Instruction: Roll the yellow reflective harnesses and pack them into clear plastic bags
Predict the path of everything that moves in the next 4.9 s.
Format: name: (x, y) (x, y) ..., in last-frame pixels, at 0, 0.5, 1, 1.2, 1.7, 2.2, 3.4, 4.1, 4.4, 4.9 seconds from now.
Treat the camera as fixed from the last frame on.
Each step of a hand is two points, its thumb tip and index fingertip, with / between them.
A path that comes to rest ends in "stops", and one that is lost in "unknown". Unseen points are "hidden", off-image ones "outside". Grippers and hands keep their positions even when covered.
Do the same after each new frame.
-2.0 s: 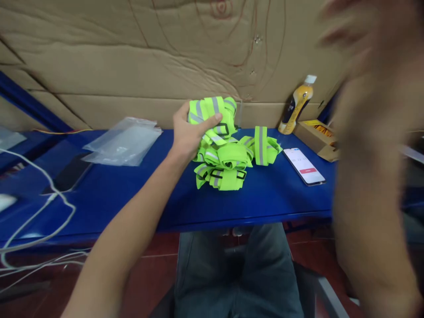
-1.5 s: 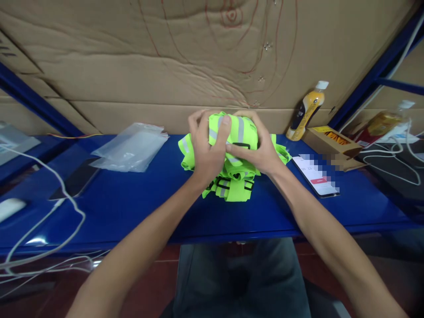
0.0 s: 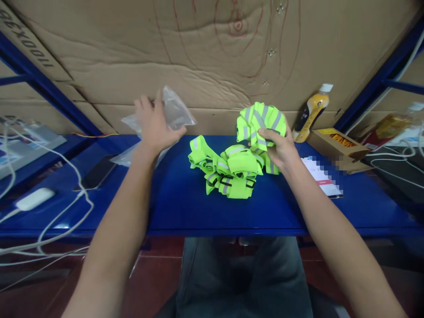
rolled yellow reflective harness: (262, 127) (254, 141) (254, 147) (251, 152) (253, 141) (241, 139) (240, 144) (241, 142) (236, 145) (234, 147)
clear plastic zip bag: (166, 115) (213, 139) (215, 143) (216, 148) (211, 145) (208, 139) (193, 137) (203, 135) (201, 137) (205, 138)
left hand: (195, 135)/(172, 98) (228, 168)/(233, 114) (227, 168)/(233, 126) (228, 171)/(237, 137) (234, 169)/(225, 139) (234, 165)/(217, 124) (238, 172)/(230, 132) (224, 131)/(224, 131) (222, 127)/(224, 128) (223, 126)/(221, 129)
right hand: (256, 133)/(269, 114) (259, 152)/(256, 118) (262, 162)/(255, 130) (259, 164)/(251, 134) (248, 147)/(255, 125) (236, 159)/(247, 128) (232, 159)/(242, 140) (237, 158)/(246, 137) (237, 159)/(237, 137) (236, 161)/(230, 133)

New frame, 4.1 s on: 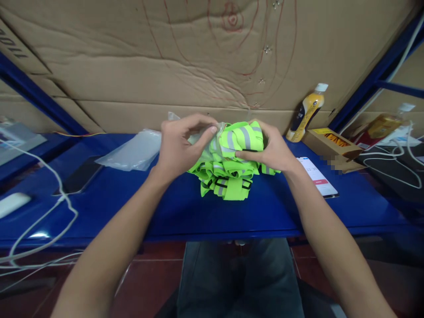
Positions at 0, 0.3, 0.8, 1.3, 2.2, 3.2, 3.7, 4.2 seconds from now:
rolled yellow reflective harness: (237, 141) (232, 145) (229, 147) (233, 147) (233, 145) (235, 144) (234, 144) (231, 144)
clear plastic zip bag: (195, 134) (194, 136) (197, 137) (200, 139) (189, 141) (187, 143) (183, 144) (176, 142)
left hand: (219, 130)/(220, 130) (217, 126)/(219, 127) (218, 125)/(216, 128) (224, 130)/(226, 134) (231, 165)/(228, 129) (229, 163)/(239, 116) (223, 160)/(224, 136) (227, 155)/(228, 131)
right hand: (233, 158)/(242, 137) (233, 160)/(233, 136) (232, 161)/(226, 132) (232, 162)/(234, 139) (231, 158)/(238, 138) (226, 156)/(238, 142) (228, 156)/(241, 140) (221, 159)/(237, 139)

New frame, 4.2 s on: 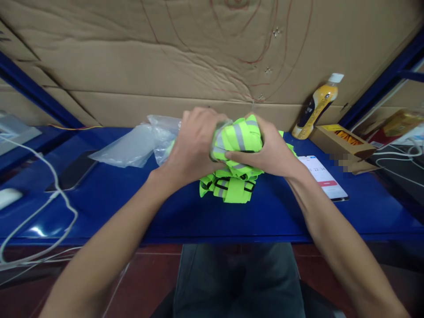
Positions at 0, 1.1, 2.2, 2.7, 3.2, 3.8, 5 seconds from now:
rolled yellow reflective harness: (233, 140) (229, 138) (233, 134) (223, 135) (223, 141) (219, 139) (220, 138)
clear plastic zip bag: (172, 137) (180, 134) (182, 141) (207, 140) (210, 150) (196, 169) (202, 146)
left hand: (228, 152)/(231, 125) (226, 152)/(229, 127) (227, 152)/(234, 111) (224, 160)/(215, 134) (237, 164)/(222, 100) (236, 136)/(243, 131) (227, 159)/(222, 140)
right hand: (222, 157)/(240, 135) (224, 147)/(235, 136) (222, 132)/(234, 128) (216, 162)/(222, 107) (215, 161)/(219, 141) (206, 156)/(218, 118) (222, 148)/(226, 129)

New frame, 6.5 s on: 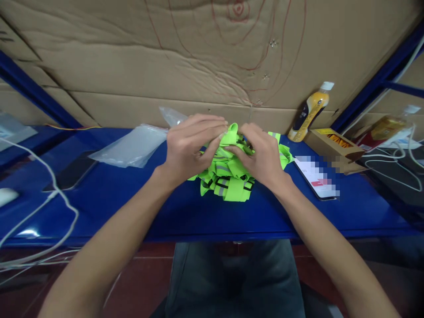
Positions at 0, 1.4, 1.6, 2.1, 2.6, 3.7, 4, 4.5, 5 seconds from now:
rolled yellow reflective harness: (223, 141) (201, 142) (190, 140) hidden hidden (181, 129) (161, 124) (183, 137) (184, 131)
clear plastic zip bag: hidden (174, 132) (161, 131) hidden hidden (179, 120) (159, 117) (183, 134) (184, 129)
left hand: (223, 136)/(233, 133) (225, 151)/(216, 137) (230, 151)/(216, 129) (219, 151)/(214, 131) unknown
right hand: (225, 146)/(231, 138) (215, 147)/(217, 150) (213, 141)/(217, 145) (212, 126)/(218, 128) (193, 131)/(212, 126) (230, 131)/(226, 115) (233, 158)/(229, 146) (230, 169)/(229, 142) (239, 149)/(249, 138)

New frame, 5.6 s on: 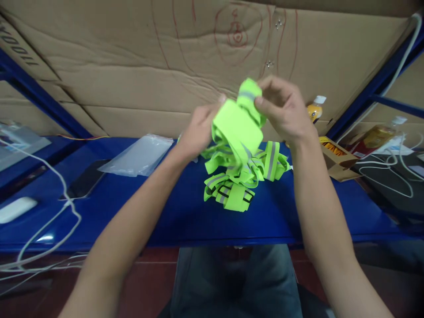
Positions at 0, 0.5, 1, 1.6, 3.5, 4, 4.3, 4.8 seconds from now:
yellow reflective harness with black buckle: (237, 128) (248, 111) (244, 120) (240, 136) (247, 148) (220, 116) (210, 135) (234, 150)
left hand: (229, 99)/(228, 123) (238, 98)/(231, 98) (227, 76)/(226, 93) (233, 106)/(230, 96) (142, 36)/(149, 33) (9, 112)/(44, 99) unknown
right hand: (250, 97)/(250, 102) (264, 104)/(262, 79) (245, 95)/(259, 89) (232, 116)/(238, 112) (355, 66)/(367, 67) unknown

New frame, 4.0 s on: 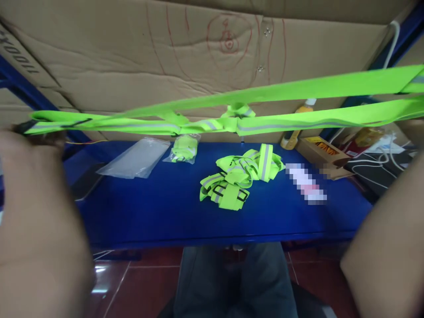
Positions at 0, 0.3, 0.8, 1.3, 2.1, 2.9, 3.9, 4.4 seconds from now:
yellow reflective harness with black buckle: (215, 119) (206, 137) (225, 157) (225, 159) (225, 161) (228, 158) (212, 143) (213, 144)

